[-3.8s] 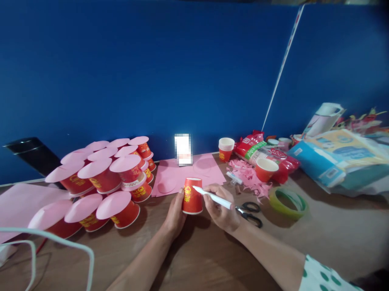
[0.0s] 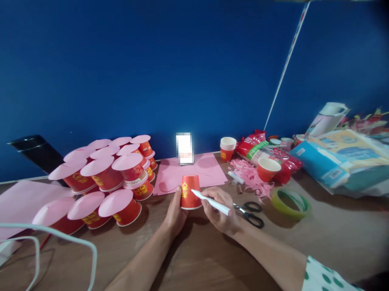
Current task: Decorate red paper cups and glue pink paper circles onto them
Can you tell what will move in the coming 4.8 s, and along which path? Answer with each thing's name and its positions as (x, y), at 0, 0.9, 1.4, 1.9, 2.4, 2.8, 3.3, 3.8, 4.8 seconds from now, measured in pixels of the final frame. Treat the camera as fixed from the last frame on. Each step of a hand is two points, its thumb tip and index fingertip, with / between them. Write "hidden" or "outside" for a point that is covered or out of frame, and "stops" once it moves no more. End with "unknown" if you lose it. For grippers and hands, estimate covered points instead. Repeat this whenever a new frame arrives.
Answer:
white marker pen: (211, 201) (211, 203) (211, 202) (211, 202) (213, 198) (214, 195) (214, 197) (210, 205) (208, 217)
right hand: (205, 201)/(201, 198) (204, 201)/(201, 199) (205, 201)/(201, 198) (205, 200)/(201, 198) (207, 196)/(204, 195) (209, 193)/(205, 191) (207, 195)/(203, 191) (204, 202)/(200, 201) (199, 214)/(195, 212)

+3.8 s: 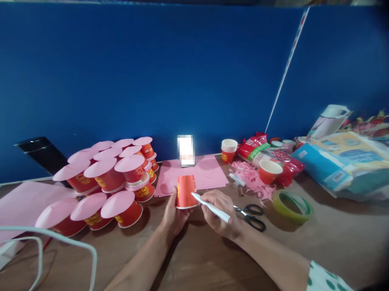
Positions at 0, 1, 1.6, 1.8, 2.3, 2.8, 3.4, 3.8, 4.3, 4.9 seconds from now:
white marker pen: (211, 207) (209, 219) (210, 209) (211, 209) (210, 207) (211, 206) (211, 205) (211, 206) (211, 211) (209, 208)
right hand: (205, 205)/(201, 203) (200, 216)/(196, 214) (204, 207)/(198, 206) (204, 207)/(199, 204) (205, 205)/(199, 203) (205, 204)/(199, 201) (206, 203)/(201, 201) (206, 203)/(201, 203) (204, 207)/(200, 208) (203, 206)/(199, 203)

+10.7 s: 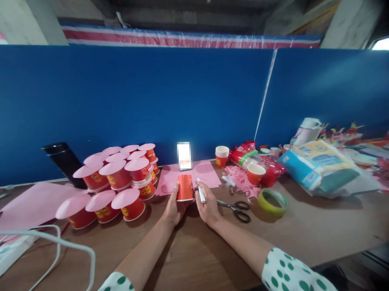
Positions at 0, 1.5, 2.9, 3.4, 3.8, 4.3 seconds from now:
right hand: (198, 192)/(195, 183) (197, 192)/(194, 184) (194, 196)/(190, 189) stops

